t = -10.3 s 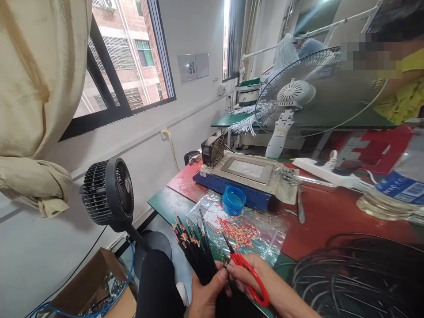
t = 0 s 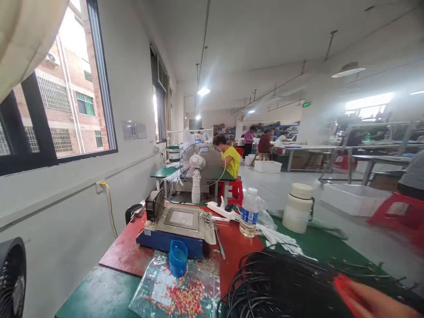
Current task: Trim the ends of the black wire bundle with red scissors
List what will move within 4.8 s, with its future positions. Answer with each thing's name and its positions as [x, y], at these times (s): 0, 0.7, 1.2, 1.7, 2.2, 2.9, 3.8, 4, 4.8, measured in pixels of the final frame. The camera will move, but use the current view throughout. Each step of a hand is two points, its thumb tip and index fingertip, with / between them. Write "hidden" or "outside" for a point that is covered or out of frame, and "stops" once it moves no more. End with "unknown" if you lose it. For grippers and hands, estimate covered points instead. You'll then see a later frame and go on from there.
left hand: [149, 201]/[146, 193] [184, 243]/[172, 228] outside outside outside outside outside outside outside

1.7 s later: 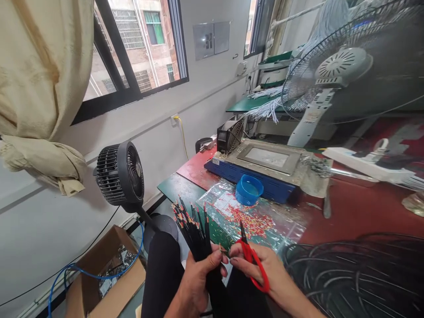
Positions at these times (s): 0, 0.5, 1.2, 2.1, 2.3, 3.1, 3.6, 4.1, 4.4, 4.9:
black wire bundle: [196, 238] [203, 241] [201, 243] [209, 245] [204, 243] [208, 247] [196, 239] [206, 229] [211, 224] [214, 236]
red scissors: [251, 259] [251, 259] [247, 255] [238, 267] [250, 251] [247, 264] [251, 267] [254, 266] [258, 262] [260, 251]
left hand: [221, 251]/[222, 253] [228, 256]/[225, 256] [225, 257]/[225, 257] [231, 259]/[229, 263] [225, 255]/[224, 257] [229, 266]/[228, 266] [217, 248]/[218, 250] [226, 238]/[223, 241] [232, 235]/[230, 242] [241, 258]/[240, 254]
right hand: [227, 260]/[230, 261] [230, 255]/[233, 264] [228, 253]/[229, 261] [235, 258]/[237, 268] [234, 246]/[235, 254] [230, 262]/[236, 267] [232, 265]/[235, 262] [238, 260]/[259, 269] [241, 254]/[266, 266] [241, 239]/[244, 258]

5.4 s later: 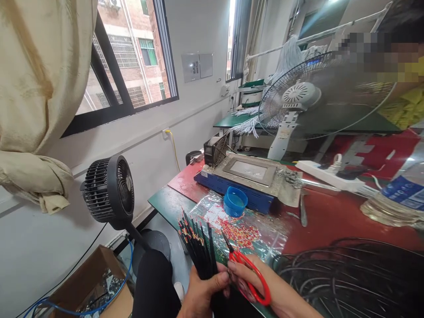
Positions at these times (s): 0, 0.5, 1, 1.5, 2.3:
left hand: [229, 273]/[227, 275] [225, 273]/[227, 276] [221, 269]/[224, 271] [222, 269]/[224, 271] [223, 269]/[219, 267]
right hand: [226, 258]/[238, 287] [227, 257]/[234, 284] [225, 257]/[231, 286] [226, 257]/[234, 286] [223, 261]/[232, 278]

